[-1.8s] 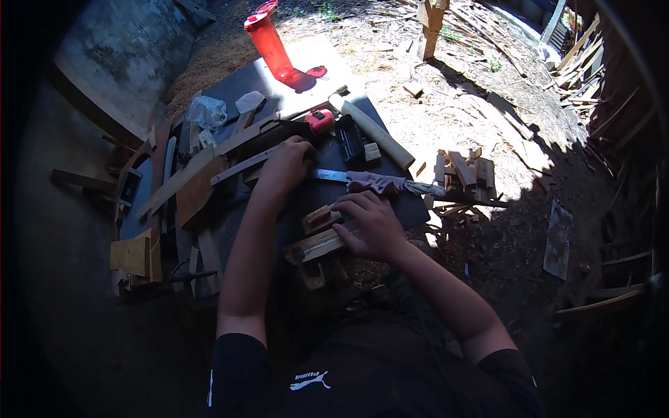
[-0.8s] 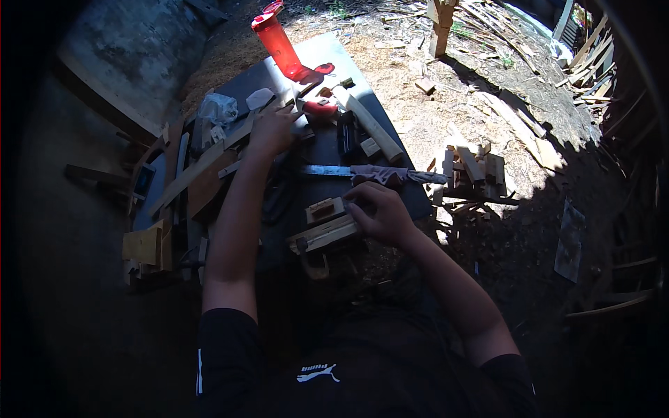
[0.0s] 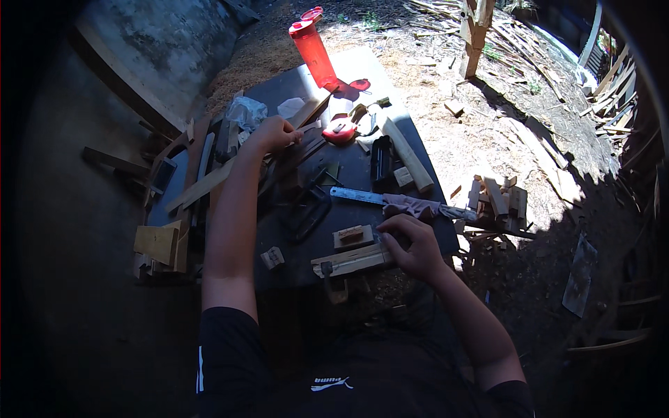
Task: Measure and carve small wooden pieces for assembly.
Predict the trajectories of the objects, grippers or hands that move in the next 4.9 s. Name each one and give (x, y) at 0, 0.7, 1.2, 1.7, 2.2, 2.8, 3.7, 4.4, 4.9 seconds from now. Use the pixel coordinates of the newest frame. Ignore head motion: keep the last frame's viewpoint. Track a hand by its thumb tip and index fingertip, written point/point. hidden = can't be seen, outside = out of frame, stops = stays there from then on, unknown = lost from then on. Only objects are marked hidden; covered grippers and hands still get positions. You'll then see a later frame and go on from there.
left hand: (295, 141)/(291, 138) (309, 128)/(310, 124) (313, 134)/(309, 127) (333, 168)/(328, 161) (338, 240)/(342, 227) (350, 229)/(352, 211) (351, 231)/(354, 221) (354, 231)/(355, 222) (361, 234)/(360, 225)
right hand: (384, 238)/(383, 230) (393, 240)/(389, 235) (390, 238)/(387, 233) (376, 239)/(376, 220) (365, 233)/(362, 219) (369, 234)/(367, 221) (369, 237)/(366, 223) (370, 235)/(367, 222) (376, 236)/(372, 222)

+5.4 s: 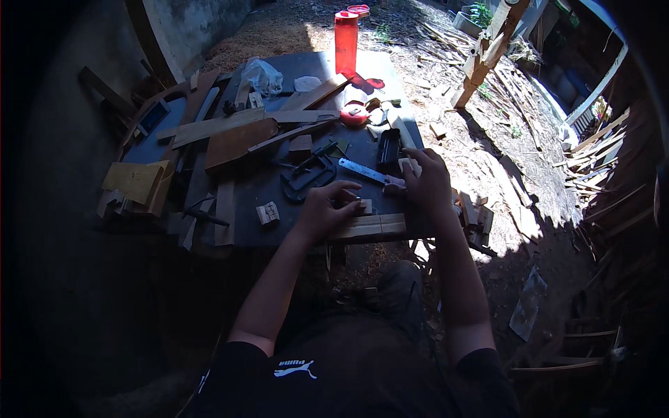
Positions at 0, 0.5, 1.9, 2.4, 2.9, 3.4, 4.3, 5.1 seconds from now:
claw hammer with wooden handle: (401, 131) (417, 133) (392, 205) (397, 200) (396, 207) (390, 215) (400, 205) (418, 187)
left hand: (359, 205)/(359, 189) (364, 205)/(360, 190) (363, 205)/(346, 194) (364, 205)/(345, 196) (364, 205)/(346, 196) (357, 210)/(355, 180) (356, 212)/(351, 188) (357, 210)/(348, 191)
right hand: (402, 170)/(404, 155) (419, 146)/(421, 154) (411, 239)/(398, 194) (409, 241)/(399, 195) (406, 244)/(399, 200) (402, 248)/(393, 206) (410, 248)/(410, 196) (405, 249)/(400, 195)

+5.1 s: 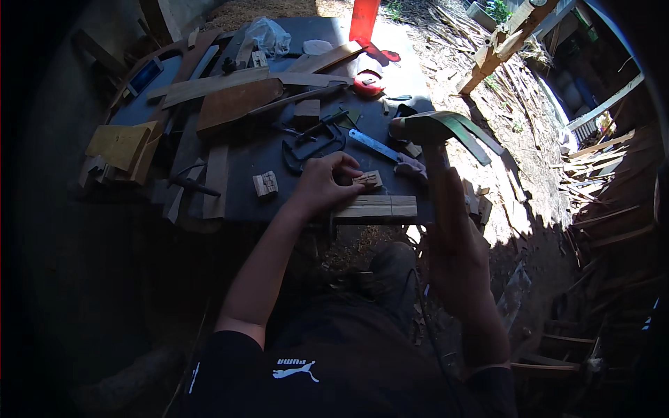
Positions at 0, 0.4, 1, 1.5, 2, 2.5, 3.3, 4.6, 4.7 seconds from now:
claw hammer with wooden handle: (439, 172) (432, 172) (393, 198) (407, 194) (405, 143) (411, 127) stops
saw blade with cloth-wrapped handle: (408, 163) (408, 163) (408, 163) (408, 163) (408, 163) (408, 163) (425, 172) (411, 174) (412, 173)
small brown wooden piece: (363, 182) (363, 182) (362, 185) (362, 179) (339, 161) (336, 167) (339, 178) (336, 168) (337, 167)
left hand: (363, 189)/(354, 168) (361, 192)/(354, 170) (362, 191)/(355, 169) (359, 189)/(354, 167) (338, 167)/(336, 157) (340, 171)/(337, 161) (343, 182)/(343, 165) stops
right hand: (417, 237)/(421, 179) (421, 232)/(426, 171) (406, 245)/(402, 193) (412, 237)/(413, 185) (409, 170)/(411, 129) (372, 161)/(364, 145) (380, 169)/(381, 166) (427, 190)/(432, 185) (429, 190)/(433, 185)

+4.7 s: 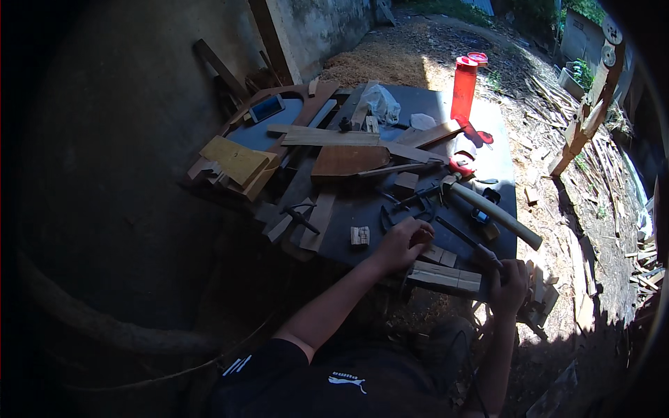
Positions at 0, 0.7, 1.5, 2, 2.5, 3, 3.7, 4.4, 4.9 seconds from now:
saw blade with cloth-wrapped handle: (485, 253) (489, 252) (462, 292) (461, 287) (462, 281) (453, 301) (459, 288) (463, 273) (454, 299)
small brown wooden piece: (421, 235) (417, 241) (407, 242) stops
long pale wooden strip: (444, 277) (444, 277) (442, 271) (448, 268) (445, 262) (443, 265) (445, 265) (443, 265) (439, 267)
left hand: (427, 246)/(428, 234) (425, 247)/(410, 236) (444, 282)/(449, 261) (453, 277)/(454, 255) (453, 276)/(452, 258) stops
right hand: (497, 270)/(502, 266) (497, 265)/(502, 263) (442, 331)/(467, 295) (443, 321)/(469, 287) (447, 319)/(468, 283) (435, 333)/(459, 304) (445, 325)/(467, 287) (450, 317)/(468, 277) (444, 331)/(464, 294)

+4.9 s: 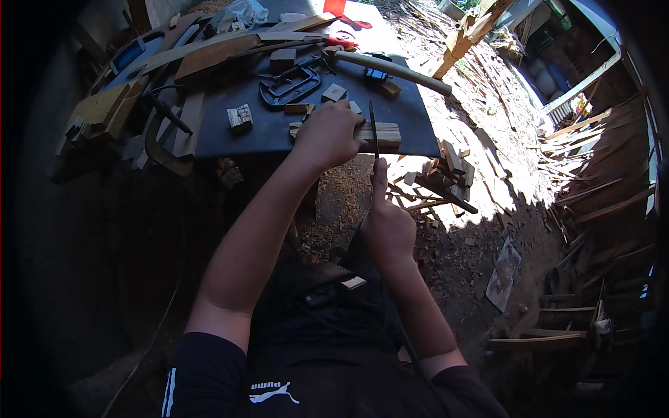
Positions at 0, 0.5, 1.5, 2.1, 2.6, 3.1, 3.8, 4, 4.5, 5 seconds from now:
saw blade with cloth-wrapped handle: (377, 162) (382, 169) (383, 144) (379, 134) (380, 158) (382, 160) (386, 158) (380, 145) (383, 149) (377, 135)
right hand: (378, 209)/(387, 156) (377, 208)/(388, 157) (390, 189)/(391, 143) (381, 193)/(391, 141) (374, 207)/(388, 155) (382, 208)/(389, 157) (385, 205)/(393, 155) (381, 195)/(390, 145) (377, 206)/(390, 154) (376, 189)/(389, 138)

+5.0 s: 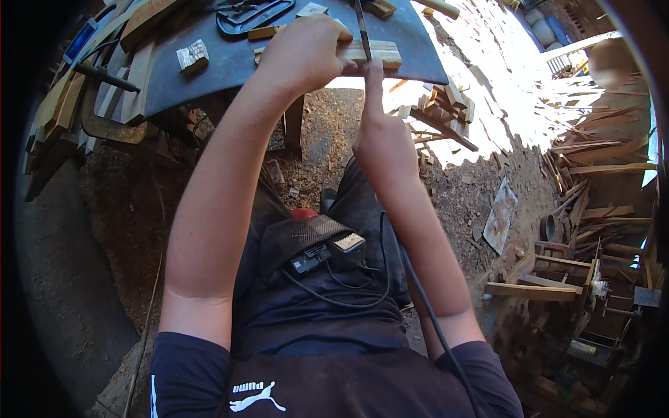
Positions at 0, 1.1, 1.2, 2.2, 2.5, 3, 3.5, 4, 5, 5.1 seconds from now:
saw blade with cloth-wrapped handle: (370, 63) (390, 99) (390, 83) (385, 77) (390, 94) (375, 60) (396, 85) (385, 75) (388, 72) (388, 105)
long pale wooden strip: (329, 55) (330, 63) (336, 62) (335, 65) (340, 67) (333, 64) (342, 65) (332, 68) (336, 66) (330, 69)
left hand: (352, 63)/(346, 42) (354, 65)/(348, 48) (355, 65)/(350, 47) (355, 64)/(347, 54) (357, 66)/(351, 53) (349, 60)/(348, 54) (358, 64)/(353, 59) (352, 68)/(344, 59) (357, 70)/(350, 58) (342, 68)/(343, 66)
right hand: (371, 126)/(386, 66) (400, 133)/(395, 78) (403, 133)/(398, 77) (387, 123)/(392, 76) (387, 136)/(396, 85) (386, 114)/(388, 57) (401, 135)/(406, 74) (386, 114)/(394, 91) (390, 115)/(401, 81) (383, 144)/(394, 124)

